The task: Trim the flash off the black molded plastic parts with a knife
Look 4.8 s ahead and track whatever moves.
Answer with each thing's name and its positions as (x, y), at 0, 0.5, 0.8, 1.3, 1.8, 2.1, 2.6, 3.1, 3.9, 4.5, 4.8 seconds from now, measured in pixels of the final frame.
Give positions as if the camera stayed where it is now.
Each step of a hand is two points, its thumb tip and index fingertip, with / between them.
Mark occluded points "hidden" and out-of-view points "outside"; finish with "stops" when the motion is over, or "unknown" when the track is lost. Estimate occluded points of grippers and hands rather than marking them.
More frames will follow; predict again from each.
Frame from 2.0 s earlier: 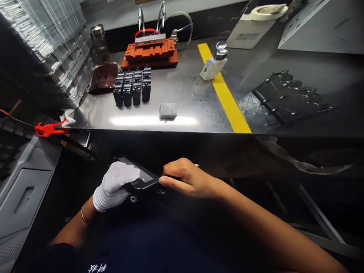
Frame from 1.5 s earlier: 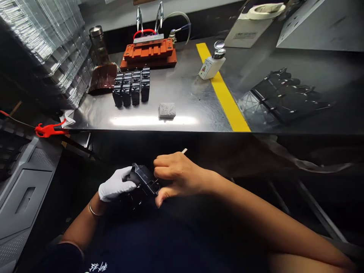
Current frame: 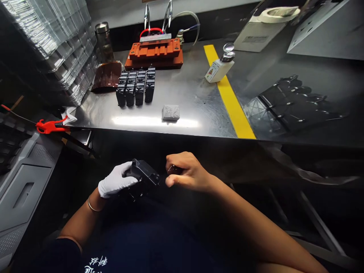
black molded plastic part: (142, 179) (140, 155) (126, 152) (129, 154) (128, 155) (128, 155) (134, 163) (134, 163) (131, 165) (130, 169) (131, 169)
thin trimming knife: (173, 168) hidden hidden hidden hidden hidden (161, 160) (159, 158) (157, 164) (158, 181) (158, 191)
left hand: (139, 180)/(142, 167) (124, 163)/(126, 155) (129, 153)/(134, 152) (126, 156)/(134, 149) (126, 157)/(134, 150) (126, 157)/(132, 151) (134, 167)/(138, 162) (130, 165)/(135, 155) (128, 169)/(130, 166) (127, 187)/(131, 167) (130, 184)/(134, 162)
right hand: (159, 185)/(170, 178) (161, 147)/(160, 155) (149, 152)/(145, 155) (151, 162)/(150, 164) (150, 164)/(149, 169) (157, 165)/(156, 175) (158, 162)/(157, 161) (154, 158)/(153, 158) (154, 165)/(152, 165) (152, 217)/(158, 200) (151, 212)/(166, 198)

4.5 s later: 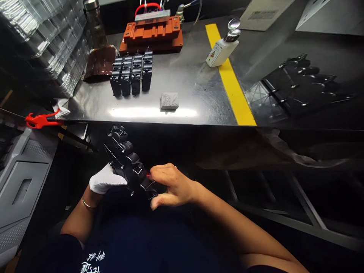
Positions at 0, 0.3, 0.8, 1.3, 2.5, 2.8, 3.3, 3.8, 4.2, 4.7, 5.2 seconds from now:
black molded plastic part: (128, 162) (129, 162) (129, 160) (132, 168) (133, 158) (124, 158) (127, 159) (130, 158) (134, 162) (131, 157) (124, 154)
thin trimming knife: (157, 173) (157, 182) (157, 178) (177, 148) (165, 156) (158, 156) (162, 164) (170, 154) (170, 146) (164, 150) (158, 154)
left hand: (125, 180)/(129, 160) (128, 177)/(132, 154) (129, 173)/(134, 161) (126, 166)/(143, 171) (131, 160)/(133, 155) (127, 168)/(131, 157) (130, 166)/(135, 154) (128, 157)/(134, 151) (127, 157)/(136, 151) (123, 154)/(131, 148) (124, 157)/(129, 145)
right hand: (152, 209)/(158, 191) (150, 204)/(165, 189) (148, 190)/(162, 181) (164, 158)/(163, 148) (149, 152)/(150, 156) (152, 158)/(150, 162) (144, 181)/(157, 174) (153, 154)/(153, 159) (148, 153)/(156, 158) (156, 160)/(159, 171) (145, 152)/(142, 158)

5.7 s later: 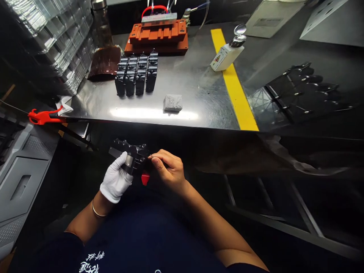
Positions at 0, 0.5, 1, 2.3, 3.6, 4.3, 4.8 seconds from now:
black molded plastic part: (130, 155) (129, 156) (128, 156) (115, 154) stops
thin trimming knife: (155, 159) (155, 160) (156, 160) (157, 164) (167, 166) stops
left hand: (125, 155)/(132, 145) (126, 157)/(134, 149) (128, 157)/(133, 154) (131, 162)/(122, 148) (130, 159)/(125, 151) (130, 158)/(129, 158) (131, 159)/(129, 158)
right hand: (152, 158)/(147, 161) (153, 161)/(147, 162) (152, 160)/(146, 163) (151, 164)/(160, 179) (150, 159)/(148, 161) stops

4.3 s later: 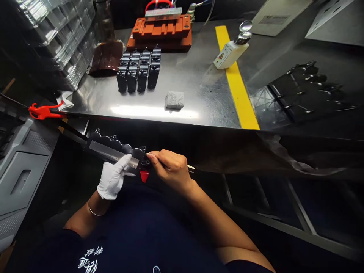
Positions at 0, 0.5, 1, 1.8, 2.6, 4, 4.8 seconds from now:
black molded plastic part: (117, 152) (117, 152) (130, 158) (125, 154) (131, 157) (140, 177) (141, 181)
thin trimming knife: (169, 162) (171, 162) (185, 156) (182, 159) (178, 159) (155, 163) (156, 165)
left hand: (131, 154)/(130, 154) (131, 154)/(130, 154) (144, 163)/(143, 160) (132, 154)/(134, 150) (135, 156)/(137, 154) (144, 162)/(142, 167) (146, 168)/(144, 171)
right hand: (150, 156)/(148, 158) (150, 155)/(148, 157) (158, 172)/(167, 176) (159, 168)/(162, 171) (155, 175)/(162, 177) (159, 165)/(147, 160) (159, 163)/(151, 161)

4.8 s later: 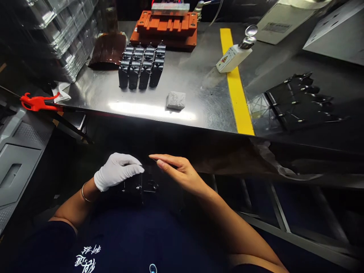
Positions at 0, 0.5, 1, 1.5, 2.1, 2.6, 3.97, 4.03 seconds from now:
black molded plastic part: (138, 180) (140, 179) (139, 178) (139, 176) (139, 181) (140, 181) (136, 170) (136, 170)
thin trimming knife: (154, 165) (155, 166) (155, 167) (157, 167) (156, 173) (165, 174) (172, 163) (172, 163)
left hand: (145, 167)/(141, 170) (143, 163)/(138, 167) (142, 162)/(137, 167) (140, 160)/(133, 166) (143, 165)/(137, 169) (144, 168)/(139, 172) (137, 144)/(137, 157) (138, 144)/(137, 157)
right hand: (158, 163)/(149, 161) (153, 164)/(150, 171) (154, 167)/(151, 175) (157, 167)/(152, 174) (156, 173)/(157, 183) (148, 194)/(163, 187) (158, 160)/(154, 162) (158, 160)/(154, 162)

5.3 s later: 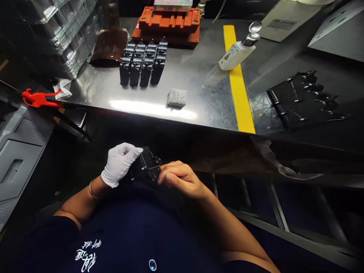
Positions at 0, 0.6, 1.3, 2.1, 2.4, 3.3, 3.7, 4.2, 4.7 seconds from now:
black molded plastic part: (144, 165) (142, 162) (196, 65) (188, 22) (183, 35) (180, 45) stops
thin trimming knife: (161, 169) (170, 167) hidden hidden hidden hidden hidden hidden hidden
black molded plastic part: (305, 100) (305, 100) (305, 100) (305, 100) (305, 100) (316, 99) (188, 95) (145, 131) (148, 136)
gray sponge block: (177, 99) (177, 99) (177, 99) (177, 99) (177, 99) (177, 99) (177, 98) (177, 98) (261, 25)
left hand: (142, 148)/(135, 155) (137, 143)/(132, 152) (140, 99)/(140, 105) (142, 99)/(140, 106) (142, 99)/(141, 106) (140, 96)/(139, 103) (169, 99)/(171, 97) (142, 115)/(158, 122) (143, 114)/(161, 125)
right hand: (165, 174)/(163, 185) (145, 175)/(159, 176) (194, 67)/(195, 72) (186, 45)/(200, 9) (182, 51)/(195, 25) (339, 91)/outside (207, 99)/(209, 89) (176, 106)/(175, 91) (246, 25)/(251, 23)

